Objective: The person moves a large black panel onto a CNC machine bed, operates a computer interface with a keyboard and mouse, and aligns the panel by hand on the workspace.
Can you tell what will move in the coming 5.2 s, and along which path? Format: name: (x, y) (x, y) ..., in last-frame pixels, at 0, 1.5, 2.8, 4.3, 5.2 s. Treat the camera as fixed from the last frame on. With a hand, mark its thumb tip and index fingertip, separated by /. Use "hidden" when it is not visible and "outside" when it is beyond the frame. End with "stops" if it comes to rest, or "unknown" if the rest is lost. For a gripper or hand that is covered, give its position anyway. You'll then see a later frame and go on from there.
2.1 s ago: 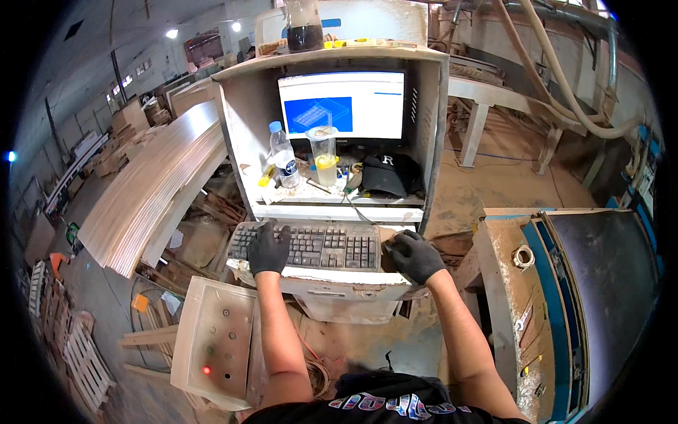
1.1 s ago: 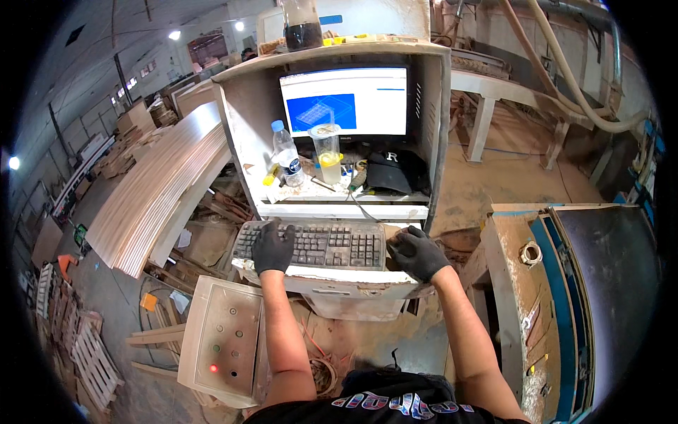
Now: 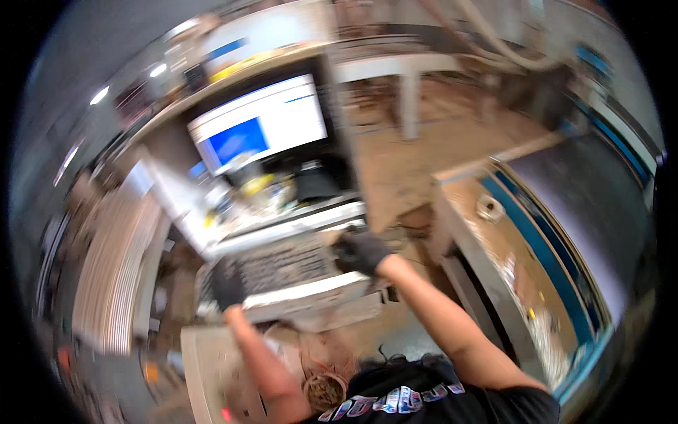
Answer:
left hand: (237, 263)/(227, 257) (597, 323)/(597, 318) (576, 268)/(571, 263) (620, 235)/(618, 234) (614, 259)/(614, 259)

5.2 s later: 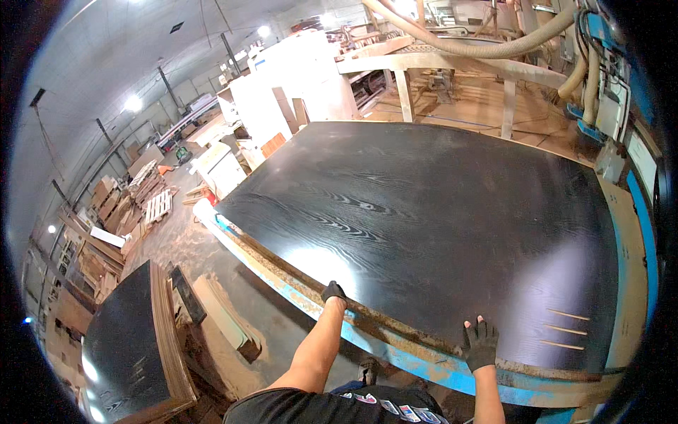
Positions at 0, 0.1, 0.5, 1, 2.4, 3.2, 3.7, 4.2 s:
large black wood-grain panel: (424, 223) (426, 222) (432, 220) (410, 213) (430, 216) (413, 215) (428, 208) (405, 211)
left hand: (337, 279)/(339, 284) (333, 280)/(335, 283) (317, 273)/(323, 275) (325, 253)/(325, 254) (310, 254)/(317, 253) (313, 250)/(318, 251) (313, 242)/(316, 244) (286, 346)/(286, 344)
right hand: (466, 344)/(471, 322) (469, 343)/(471, 323) (490, 350)/(481, 330) (507, 339)/(503, 325) (501, 337)/(491, 327) (505, 337)/(492, 322) (493, 331)/(484, 310) (485, 322)/(483, 305)

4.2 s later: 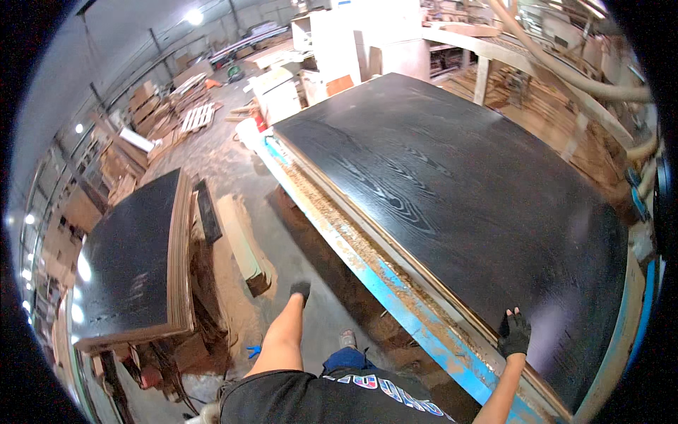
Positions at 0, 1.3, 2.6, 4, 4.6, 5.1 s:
large black wood-grain panel: (466, 196) (445, 176) (445, 176) (445, 176) (445, 176) (458, 173)
left hand: (308, 289)/(307, 287) (247, 294)/(246, 298) (216, 184)/(215, 187) (320, 114)/(321, 116) (393, 92)/(397, 94) (415, 102)/(427, 102)
right hand: (504, 330)/(509, 313) (354, 154)/(363, 140) (348, 138)/(358, 131) (365, 123)/(372, 128) (395, 114)/(402, 119) (386, 115)/(397, 119)

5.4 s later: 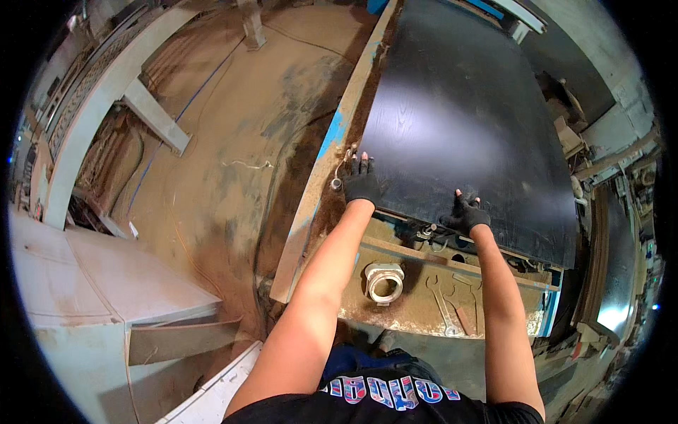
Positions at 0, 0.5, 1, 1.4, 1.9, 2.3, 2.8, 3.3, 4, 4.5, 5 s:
large black wood-grain panel: (461, 106) (463, 119) (490, 143) (479, 137) (470, 131) (471, 135) (470, 145) (469, 140) (455, 114) (459, 118) (459, 122)
left hand: (390, 181)/(370, 156) (372, 177)/(358, 155) (358, 188)/(337, 157) (358, 192)/(336, 167) (364, 195)/(328, 159) (365, 188)/(333, 161) (359, 188)/(327, 161) (363, 193)/(342, 144) (396, 177)/(370, 146) (386, 179)/(375, 151) (400, 192)/(392, 169)
right hand: (445, 222)/(460, 192) (426, 218)/(449, 187) (495, 221)/(497, 207) (552, 255)/(556, 256) (556, 259)/(565, 258) (553, 259)/(563, 258) (554, 258)/(565, 255) (479, 228)/(493, 195) (433, 233)/(448, 190) (443, 223)/(446, 186) (431, 221)/(436, 184)

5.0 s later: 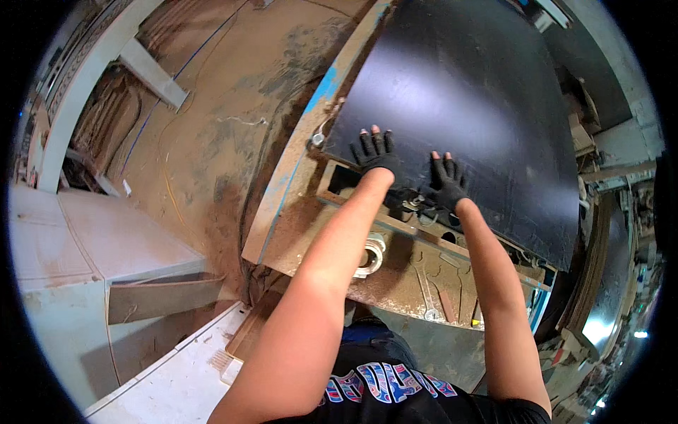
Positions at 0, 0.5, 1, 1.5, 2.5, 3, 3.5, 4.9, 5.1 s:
large black wood-grain panel: (466, 90) (473, 97) (473, 94) (477, 94) (487, 90) stops
right hand: (425, 194)/(435, 155) (425, 194)/(427, 158) (418, 200)/(426, 159) (416, 198)/(428, 159) (410, 179)/(420, 146) (412, 158)/(418, 136) (442, 184)/(446, 159) (489, 313)/(488, 310) (507, 280)/(506, 276)

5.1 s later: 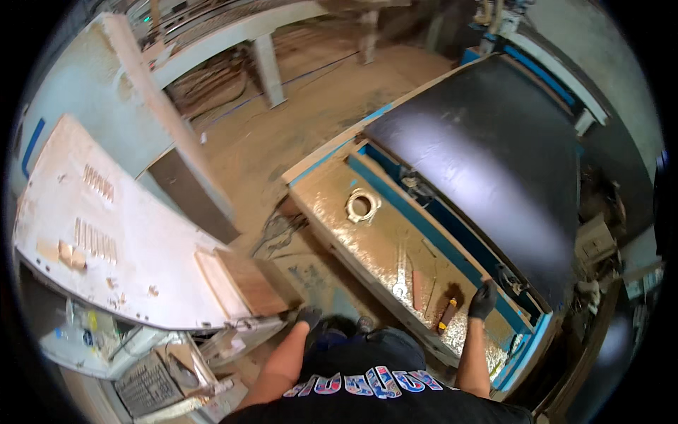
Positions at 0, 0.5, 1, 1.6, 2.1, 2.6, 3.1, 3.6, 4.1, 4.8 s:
left hand: (319, 315)/(317, 310) (283, 304)/(282, 298) (231, 236)/(230, 237) (218, 176)/(218, 175) (236, 150)/(236, 151) (315, 99)/(315, 100) (389, 95)/(394, 96) (448, 110)/(460, 109) (448, 110)/(460, 109) (428, 130)/(444, 133)
right hand: (485, 282)/(485, 277) (458, 188)/(463, 189) (437, 171)/(450, 171) (413, 139)/(432, 145) (416, 146)/(435, 150) (413, 155)/(424, 168) (419, 167)/(425, 179) (404, 166)/(405, 180) (418, 139)/(422, 151) (421, 128)/(427, 138)

